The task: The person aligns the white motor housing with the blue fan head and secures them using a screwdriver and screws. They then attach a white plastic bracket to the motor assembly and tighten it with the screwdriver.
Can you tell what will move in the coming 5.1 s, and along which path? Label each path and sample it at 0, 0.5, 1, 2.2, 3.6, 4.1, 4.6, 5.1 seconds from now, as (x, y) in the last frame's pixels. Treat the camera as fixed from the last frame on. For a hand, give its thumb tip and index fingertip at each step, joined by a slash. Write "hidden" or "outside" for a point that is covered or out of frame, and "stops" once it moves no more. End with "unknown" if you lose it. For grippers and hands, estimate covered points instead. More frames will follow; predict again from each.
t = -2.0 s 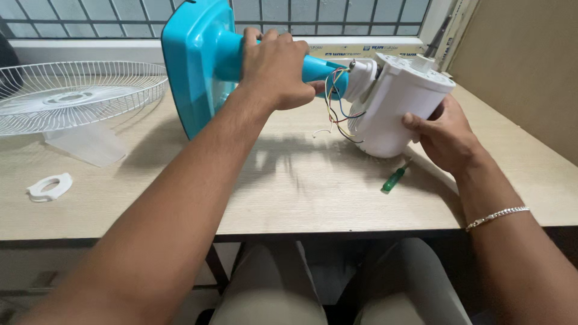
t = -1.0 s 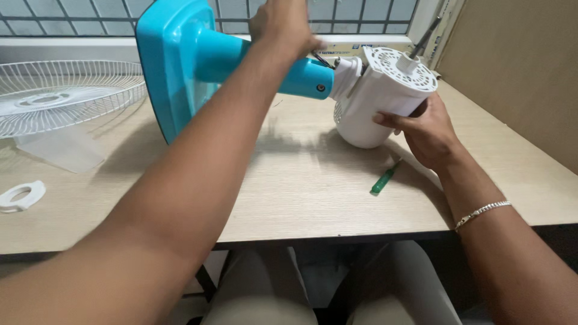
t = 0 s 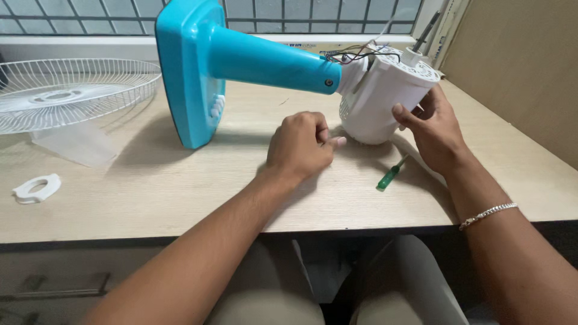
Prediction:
green-handled screwdriver: (390, 175) (390, 175) (375, 170) hidden (400, 79) (380, 96) (376, 96) (372, 98)
left hand: (346, 134)/(318, 139) (312, 67)/(318, 65) (313, 69)/(321, 65) (331, 77)/(329, 70) stops
right hand: (394, 109)/(407, 79) (415, 131)/(433, 134) (360, 177)/(370, 174) (340, 24)/(335, 18) (375, 60)/(375, 69) (358, 82)/(360, 87) (347, 85)/(364, 89) (353, 86)/(361, 93)

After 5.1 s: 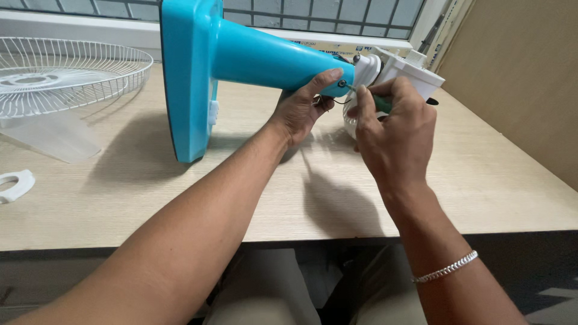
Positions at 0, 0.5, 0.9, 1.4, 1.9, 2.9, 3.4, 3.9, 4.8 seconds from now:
green-handled screwdriver: (379, 102) (389, 95) (381, 102) (376, 106) (373, 106) (361, 103) (370, 101) (361, 103) (364, 113)
left hand: (335, 78)/(333, 71) (335, 79)/(335, 73) (335, 78)/(333, 70) (335, 76)/(334, 67) (335, 75)/(331, 67) (334, 75)/(328, 61) (336, 74)/(332, 59) (334, 76)/(328, 59) (336, 79)/(328, 56)
right hand: (359, 89)/(366, 96) (370, 75)/(367, 95) (354, 88)/(359, 85) (359, 87)/(355, 97) (354, 97)/(360, 90) (353, 88)/(348, 105) (351, 87)/(357, 93) (350, 89)/(350, 102) (349, 93)/(355, 100)

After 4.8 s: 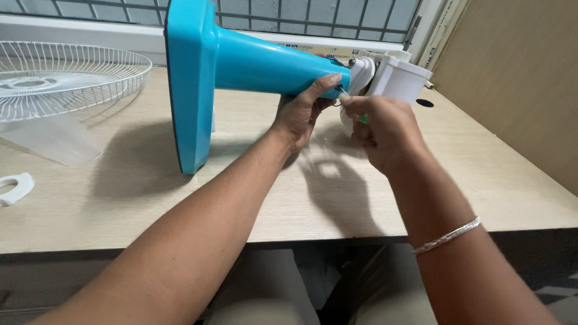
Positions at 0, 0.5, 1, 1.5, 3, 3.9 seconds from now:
blue fan stand with white motor housing: (281, 70) (281, 70) (280, 70) (280, 71) (270, 69) (264, 69)
green-handled screwdriver: (361, 116) (356, 112) (358, 108) (358, 110) (428, 78) hidden
left hand: (334, 83)/(325, 60) (334, 82)/(325, 61) (333, 82)/(322, 55) (335, 83)/(325, 61) (308, 72)/(297, 69) (312, 68)/(304, 69)
right hand: (347, 96)/(352, 104) (349, 94)/(352, 102) (341, 101)/(349, 103) (351, 90)/(345, 99) (410, 68)/(401, 78) (418, 113)/(385, 118)

